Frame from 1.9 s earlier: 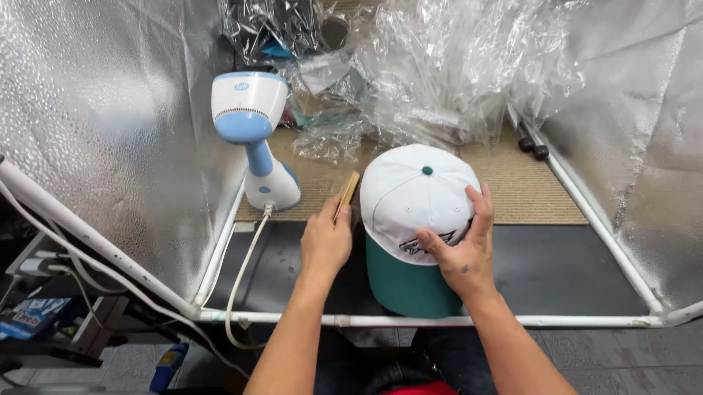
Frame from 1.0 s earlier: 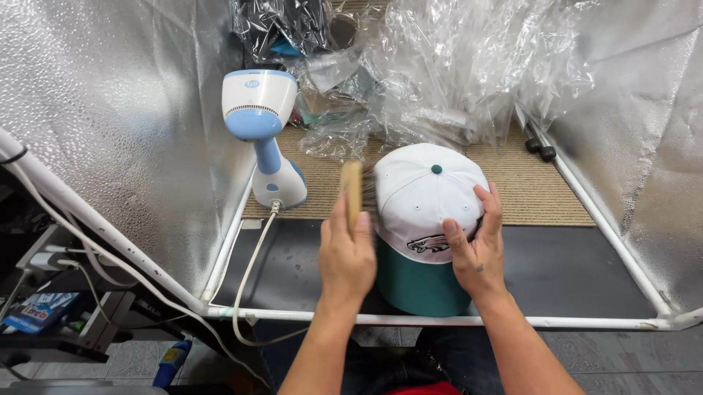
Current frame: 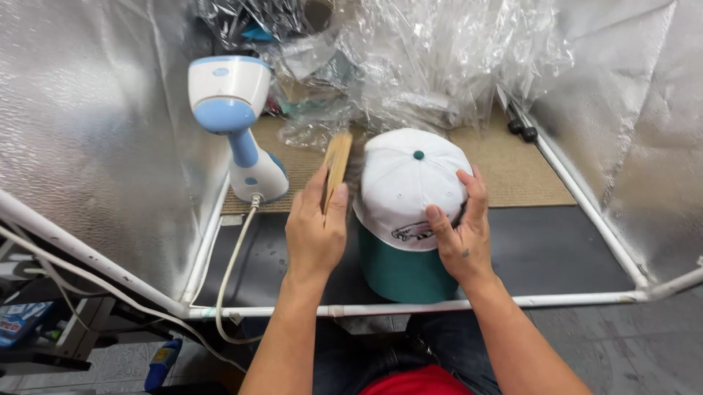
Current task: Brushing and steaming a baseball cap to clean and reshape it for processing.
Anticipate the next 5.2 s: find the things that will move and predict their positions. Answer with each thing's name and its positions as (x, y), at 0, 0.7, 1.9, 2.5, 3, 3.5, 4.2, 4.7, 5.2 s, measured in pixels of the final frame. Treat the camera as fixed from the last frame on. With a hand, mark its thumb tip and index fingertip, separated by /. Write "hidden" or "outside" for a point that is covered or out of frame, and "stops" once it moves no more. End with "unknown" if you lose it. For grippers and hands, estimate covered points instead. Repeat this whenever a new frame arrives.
wooden bristle brush: (337, 170) (341, 168) (442, 132) (432, 181) (420, 230) (365, 231) (313, 170) (441, 155) (441, 178)
left hand: (340, 185)/(326, 164) (345, 179)/(339, 174) (431, 140)/(435, 120) (435, 213)/(422, 175) (406, 255)/(392, 212) (344, 230)/(347, 209) (324, 190)/(292, 174) (401, 148)/(410, 121) (404, 134)/(405, 134)
right hand: (428, 206)/(460, 171) (429, 206)/(464, 170) (429, 210)/(462, 172) (439, 126)/(435, 131) (417, 131)/(415, 135) (415, 132)/(415, 136) (415, 132)/(419, 134) (447, 188)/(451, 147) (437, 209)/(449, 174)

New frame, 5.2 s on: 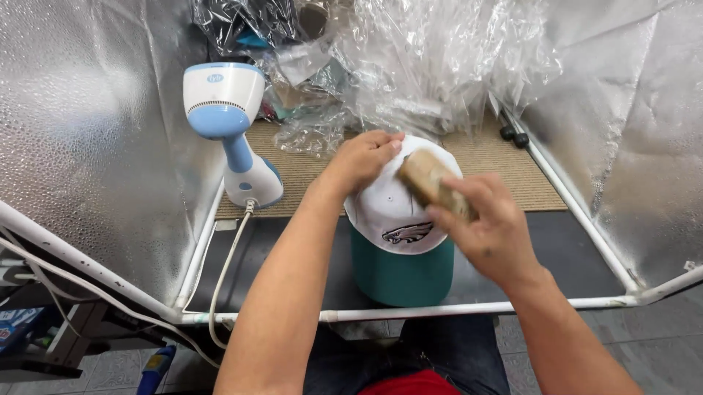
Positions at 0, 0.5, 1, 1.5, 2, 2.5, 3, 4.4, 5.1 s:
wooden bristle brush: (435, 184) (459, 244) (511, 208) (428, 167) (488, 198) (433, 175) (436, 126) (460, 152) (472, 172)
left hand: (399, 141)/(400, 141) (399, 145)/(402, 140) (395, 146)/(402, 137) (391, 145)/(398, 135) (391, 141)/(396, 136) (390, 139)/(392, 136) (400, 180)/(397, 174) (443, 230)/(445, 197) (442, 228)/(443, 196)
right hand: (432, 215)/(443, 181) (457, 259)/(458, 245) (503, 228)/(524, 209) (430, 196)/(437, 170) (496, 193)/(505, 174) (440, 199)/(437, 187) (435, 144)/(438, 115) (427, 145)/(431, 151) (443, 156)/(447, 162)

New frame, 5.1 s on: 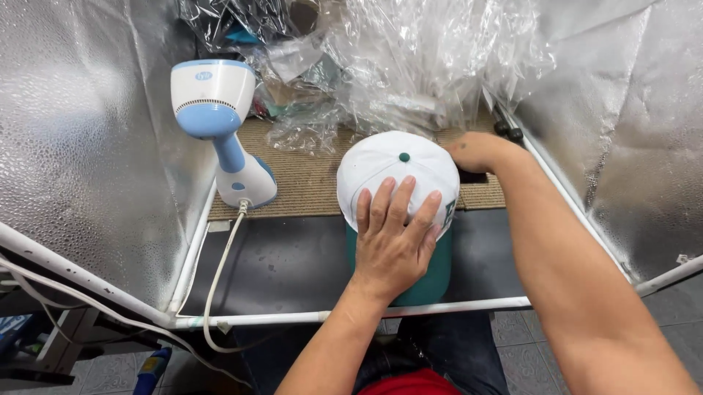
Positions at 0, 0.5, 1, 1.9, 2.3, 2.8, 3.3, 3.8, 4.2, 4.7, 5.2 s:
wooden bristle brush: (467, 170) (440, 144) (458, 156) (461, 180) (423, 190) (487, 184) (347, 257) (350, 281) (502, 227) (500, 226) (499, 207)
left hand: (438, 226)/(439, 194) (438, 228)/(440, 197) (368, 144)/(378, 137) (359, 143)/(367, 137) (359, 142)/(367, 138) (383, 140)/(364, 140) (386, 140)/(383, 132) stops
right hand: (439, 154)/(442, 160) (434, 134)/(432, 141) (469, 153)/(467, 136) (431, 145)/(426, 148) (426, 213)/(430, 187) (483, 197)/(494, 180) (346, 273)/(354, 266) (356, 305)/(350, 282) (501, 245)/(511, 209) (502, 242)/(512, 209) (511, 223)/(512, 195)

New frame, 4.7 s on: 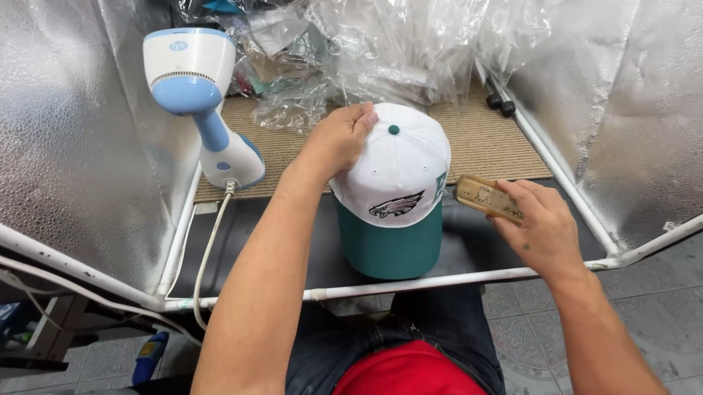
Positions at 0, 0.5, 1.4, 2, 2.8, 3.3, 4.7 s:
wooden bristle brush: (491, 200) (489, 181) (470, 110) (464, 152) (423, 91) (444, 106) (430, 93)
left hand: (371, 112)/(373, 108) (374, 113)/(374, 106) (370, 110)/(369, 108) (403, 182)/(389, 148) (406, 184)/(389, 150) (405, 184)/(388, 150) (412, 139)/(394, 100)
right hand: (493, 216)/(503, 182) (502, 197)/(502, 168) (458, 138)/(469, 112) (474, 150)/(484, 135) (422, 89)/(426, 79) (446, 107)/(448, 108) (431, 92)/(443, 82)

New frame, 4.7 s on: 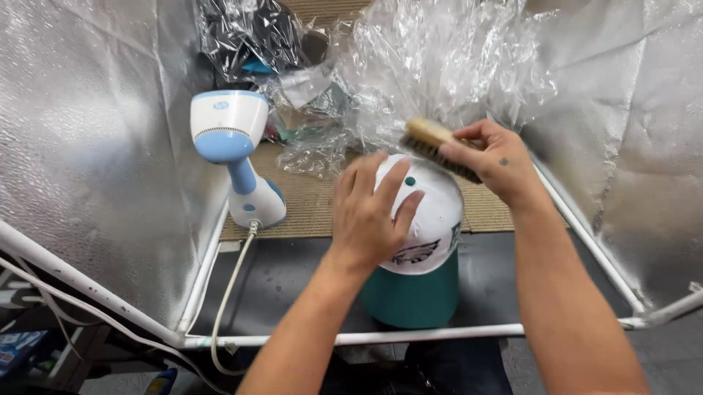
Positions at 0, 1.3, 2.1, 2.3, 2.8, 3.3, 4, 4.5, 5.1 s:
wooden bristle brush: (442, 149) (421, 167) (332, 223) (339, 228) (353, 191) (335, 225) (383, 277) (425, 225) (332, 259)
left hand: (423, 194)/(407, 159) (420, 176)/(415, 157) (330, 226)/(322, 222) (344, 235)/(335, 231) (358, 210)/(343, 190) (328, 248)/(316, 216) (359, 272)/(375, 257) (414, 252)/(404, 205) (321, 275)/(329, 245)
right hand: (442, 149)/(453, 140) (429, 215)/(448, 191) (434, 216)/(453, 200) (433, 213)/(452, 201) (411, 157)/(412, 164) stops

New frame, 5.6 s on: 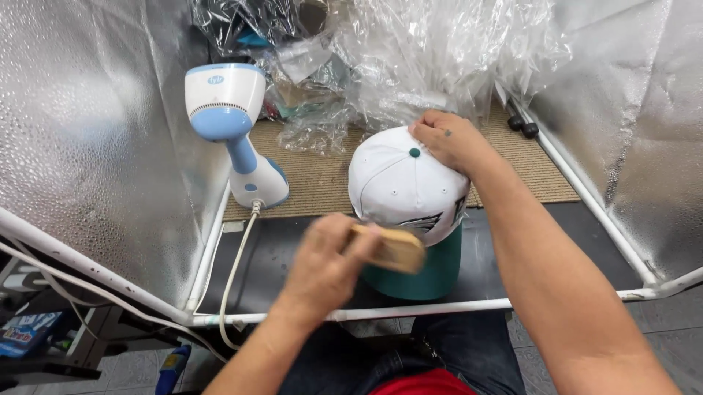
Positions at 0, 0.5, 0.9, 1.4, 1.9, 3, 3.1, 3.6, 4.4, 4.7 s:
wooden bristle brush: (387, 248) (430, 188) (341, 145) (397, 148) (402, 124) (528, 193) (555, 210) (547, 226) hidden hidden
white and green baseball cap: (410, 208) (408, 208) (406, 208) (405, 206) (408, 210) (404, 209) (405, 207) (412, 206) (445, 191) (444, 196)
left hand: (365, 253)/(381, 232) (419, 218)/(412, 168) (350, 164)/(325, 145) (418, 204)/(371, 172) (420, 206)/(377, 176) (416, 211)/(371, 180) (413, 212)/(377, 180) (390, 199)/(347, 174) (427, 242)/(399, 228) (263, 139)/(218, 137)
right hand: (412, 125)/(415, 132) (409, 125)/(413, 130) (423, 96)/(436, 90) (409, 170)/(395, 141) (412, 139)/(409, 116) (543, 185)/(535, 193) (570, 200)/(566, 206) (529, 181)/(527, 179) (456, 120)/(440, 137) (459, 124)/(444, 148)

